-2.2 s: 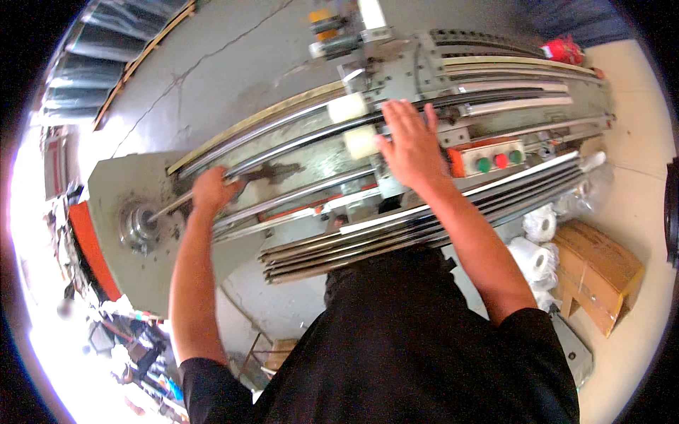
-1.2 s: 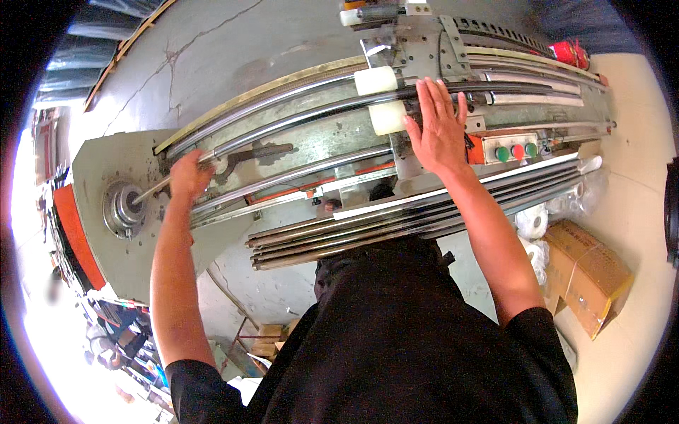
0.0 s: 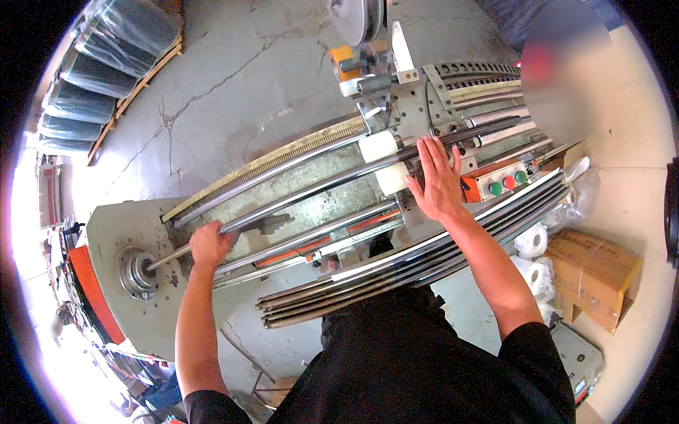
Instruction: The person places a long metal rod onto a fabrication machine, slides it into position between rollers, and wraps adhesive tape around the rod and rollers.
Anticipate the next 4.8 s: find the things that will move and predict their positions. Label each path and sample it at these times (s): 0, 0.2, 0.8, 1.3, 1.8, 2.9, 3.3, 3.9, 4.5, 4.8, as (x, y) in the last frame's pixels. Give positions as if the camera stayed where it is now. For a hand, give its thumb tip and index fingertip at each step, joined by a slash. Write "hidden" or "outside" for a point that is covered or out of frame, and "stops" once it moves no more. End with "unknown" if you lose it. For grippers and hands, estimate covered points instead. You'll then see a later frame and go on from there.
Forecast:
long metal rod: (313, 190) (301, 193) (281, 204) (281, 199) (291, 191) (313, 194) (310, 195) (305, 198) (307, 196) (296, 200)
left hand: (233, 234)/(221, 232) (225, 241)/(214, 238) (355, 180)/(354, 178) (213, 241)/(205, 238) (289, 213)/(276, 204) (234, 242)/(223, 236) (342, 199)/(328, 182) (258, 226)/(248, 224) (284, 223)/(271, 209) (374, 186)/(362, 167)
right hand: (408, 177)/(422, 140) (406, 175)/(419, 139) (427, 167)/(433, 137) (429, 162)/(435, 133) (425, 160)/(431, 132) (419, 173)/(429, 140) stops

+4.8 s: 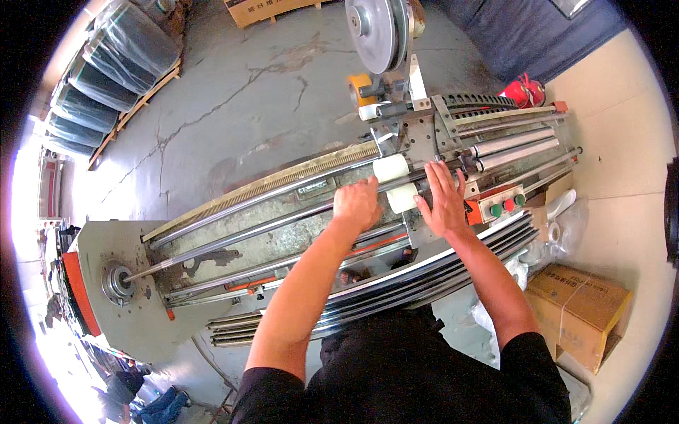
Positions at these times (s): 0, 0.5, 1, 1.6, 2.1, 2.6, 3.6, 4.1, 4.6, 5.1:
long metal rod: (297, 216) (307, 213) (310, 209) (300, 219) (302, 221) (300, 215) (291, 216) stops
left hand: (375, 209)/(364, 189) (222, 251)/(213, 248) (327, 223)/(314, 202) (278, 238)/(261, 216) (268, 247)/(258, 217) (367, 214)/(354, 179) (379, 212)/(371, 171) (380, 213)/(368, 170) (378, 210)/(368, 170) (391, 192)/(365, 155)
right hand: (419, 197)/(430, 165) (418, 198)/(430, 166) (415, 199)/(427, 166) (423, 172)/(427, 151) (379, 149)/(386, 155) (373, 154)/(385, 150) (419, 235)/(414, 236) (429, 261)/(427, 257) (449, 227)/(444, 216) (438, 220)/(427, 209)

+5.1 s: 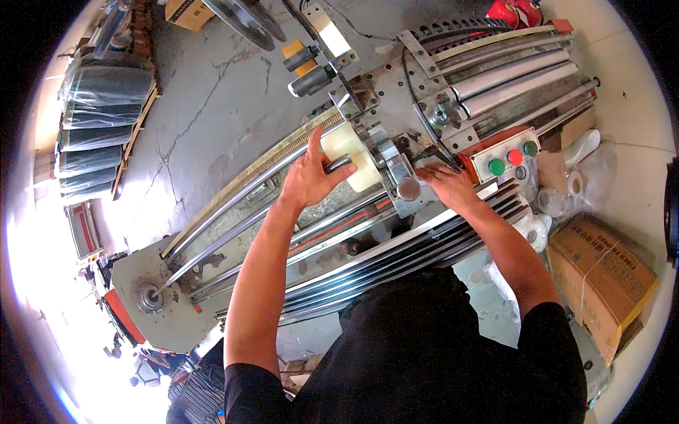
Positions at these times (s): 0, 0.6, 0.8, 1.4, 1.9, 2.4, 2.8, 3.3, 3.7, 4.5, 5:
small white tape roll: (421, 173) (436, 213) (393, 221) (350, 175) (347, 181) (333, 138) (351, 185) (360, 173) (331, 150) (363, 191) (377, 323)
left hand: (351, 167)/(316, 129) (349, 156)/(330, 128) (345, 158)/(333, 136) (342, 156)/(340, 158) (345, 158)/(345, 170) (335, 155)/(337, 169) (335, 156)/(328, 162) (336, 163)/(326, 168) (335, 166)/(323, 169) (345, 171)/(341, 163) (341, 165)/(335, 163)
right hand: (433, 182)/(417, 171) (436, 225)/(442, 206) (396, 233)/(406, 215) (353, 186)/(367, 171) (353, 195)/(364, 183) (352, 128)/(347, 138) (373, 171)/(371, 184) (367, 150)/(366, 166) (353, 125)/(345, 140) (362, 173)/(356, 173) (382, 305)/(363, 295)

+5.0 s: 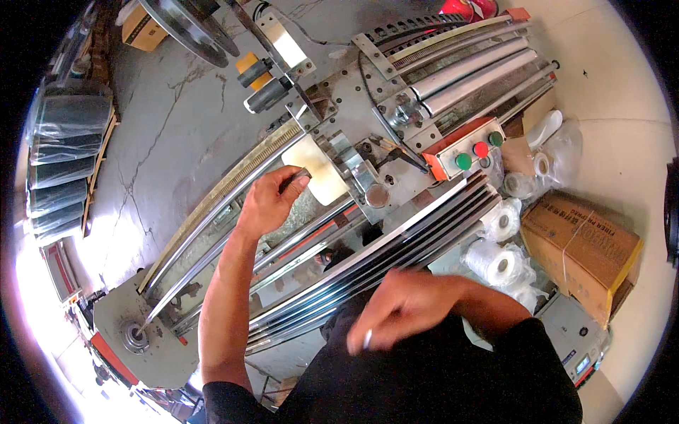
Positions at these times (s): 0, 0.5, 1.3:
small white tape roll: (367, 339) (390, 174) hidden
left hand: (307, 179)/(301, 177) (311, 179)/(284, 166) (205, 289)/(188, 295)
right hand: (370, 320)/(348, 312) (389, 189)/(390, 180) (423, 205)/(430, 193)

